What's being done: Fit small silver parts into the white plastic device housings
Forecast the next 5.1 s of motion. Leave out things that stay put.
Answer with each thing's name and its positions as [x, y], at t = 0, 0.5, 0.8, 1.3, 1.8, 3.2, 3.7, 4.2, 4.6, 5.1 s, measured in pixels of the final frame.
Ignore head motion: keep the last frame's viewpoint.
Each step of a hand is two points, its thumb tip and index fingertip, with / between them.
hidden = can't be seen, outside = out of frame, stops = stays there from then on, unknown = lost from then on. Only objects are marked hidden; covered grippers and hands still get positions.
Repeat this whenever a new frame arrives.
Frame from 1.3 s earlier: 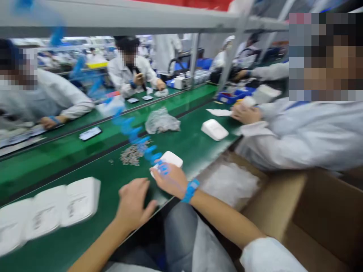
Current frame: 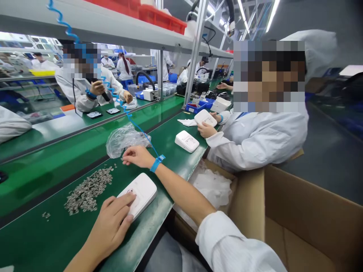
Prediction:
white plastic device housing: [137, 196] [133, 207] [134, 209] [133, 211] [130, 211] [128, 229] outside outside stops
white plastic device housing: [187, 141] [187, 141] [187, 141] [187, 141] [187, 141] [187, 141] [180, 150] [147, 201] [132, 225] [138, 202]
left hand: [127, 216]/[129, 219] [133, 225]/[138, 217] [135, 223]/[138, 217] [135, 221]/[136, 219] [132, 220]/[134, 217] [127, 238]/[130, 231] outside [105, 252]/[97, 228] [124, 245]/[130, 220] [141, 212]/[138, 203]
right hand: [121, 159]/[122, 159] [133, 192]/[129, 196] [132, 196]/[130, 201] [133, 195]/[132, 200] [133, 200]/[133, 202] [127, 194]/[123, 187] [165, 158]/[176, 148] [126, 177]/[125, 172] [115, 168]/[114, 170] [123, 155]/[116, 157]

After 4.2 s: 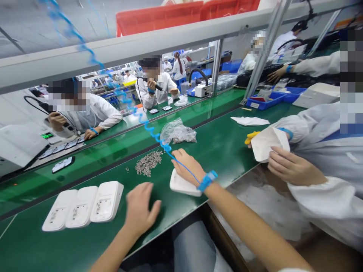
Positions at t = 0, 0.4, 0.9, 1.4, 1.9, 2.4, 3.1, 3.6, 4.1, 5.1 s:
white plastic device housing: [186, 182] [173, 187] [179, 175] [182, 168] [181, 173] [177, 173] [171, 174] [171, 175] [174, 172] [173, 177]
left hand: [155, 200]/[152, 184] [166, 202]/[172, 189] [180, 188]/[179, 181] [178, 182]/[179, 177] [165, 171]/[162, 171] [166, 172]/[166, 170] [182, 189]/[181, 185] [182, 188]/[182, 186] [182, 187]/[182, 184] [186, 193]/[182, 184]
right hand: [173, 159]/[173, 155] [165, 151]/[165, 152] [172, 142]/[167, 142] [177, 139]/[173, 140] [158, 167]/[157, 167] [169, 168]/[167, 170] [175, 171]/[177, 174] [178, 171]/[177, 173] [177, 176]/[178, 178] [178, 172]/[173, 168]

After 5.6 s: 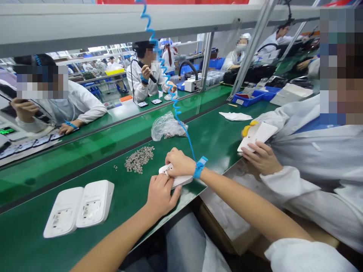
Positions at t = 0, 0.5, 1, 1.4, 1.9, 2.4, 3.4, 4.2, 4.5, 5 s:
white plastic device housing: [176, 175] [178, 191] [126, 198] [95, 202] [80, 187] stops
left hand: [179, 185]/[176, 180] [164, 204]/[165, 195] unknown
right hand: [169, 169]/[168, 166] [173, 148]/[173, 147] [176, 149]/[174, 148] [154, 148]/[150, 147] [153, 149]/[155, 149] [154, 146]/[155, 147] [131, 168]/[133, 169] [137, 166]/[138, 164] [140, 173]/[141, 168] [146, 155]/[143, 155]

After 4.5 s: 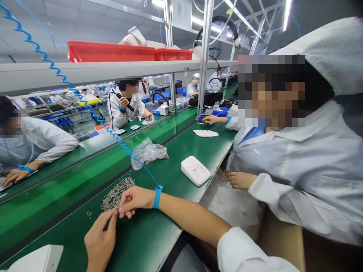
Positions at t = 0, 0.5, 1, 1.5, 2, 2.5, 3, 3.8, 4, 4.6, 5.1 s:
white plastic device housing: [196, 171] [196, 171] [196, 171] [191, 168] [169, 183] [167, 189] [166, 196] [165, 196] [163, 197] [163, 193] [164, 197]
left hand: [116, 214]/[117, 211] [112, 213]/[113, 216] [117, 213]/[118, 218] [140, 212]/[143, 205] [156, 211]/[156, 200] [173, 203]/[171, 200] [161, 199]/[160, 208] [156, 187]/[154, 189] [156, 189]/[153, 191] stops
right hand: [121, 216]/[122, 209] [128, 190]/[124, 192] [135, 182]/[133, 182] [190, 167]/[186, 167] [170, 176]/[165, 176] [167, 178]/[169, 179] [161, 188]/[160, 190] [159, 186]/[159, 187] [158, 186]/[158, 187] [161, 189]/[161, 191] [161, 189]/[158, 188]

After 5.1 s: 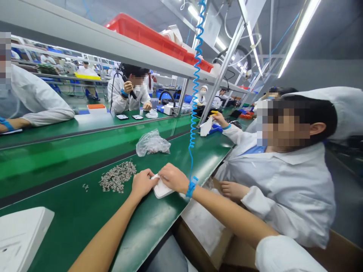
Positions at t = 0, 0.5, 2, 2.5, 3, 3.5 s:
white plastic device housing: [163, 185] [165, 184] [168, 182] [169, 182] [161, 190] [82, 242]
left hand: [157, 178]/[154, 179] [159, 179]/[154, 180] [158, 182]/[153, 180] [157, 182]/[153, 180] [149, 193]/[148, 183] [73, 251]/[49, 237]
right hand: [162, 177]/[159, 176] [164, 178]/[159, 173] [171, 163]/[168, 159] [179, 156]/[180, 154] stops

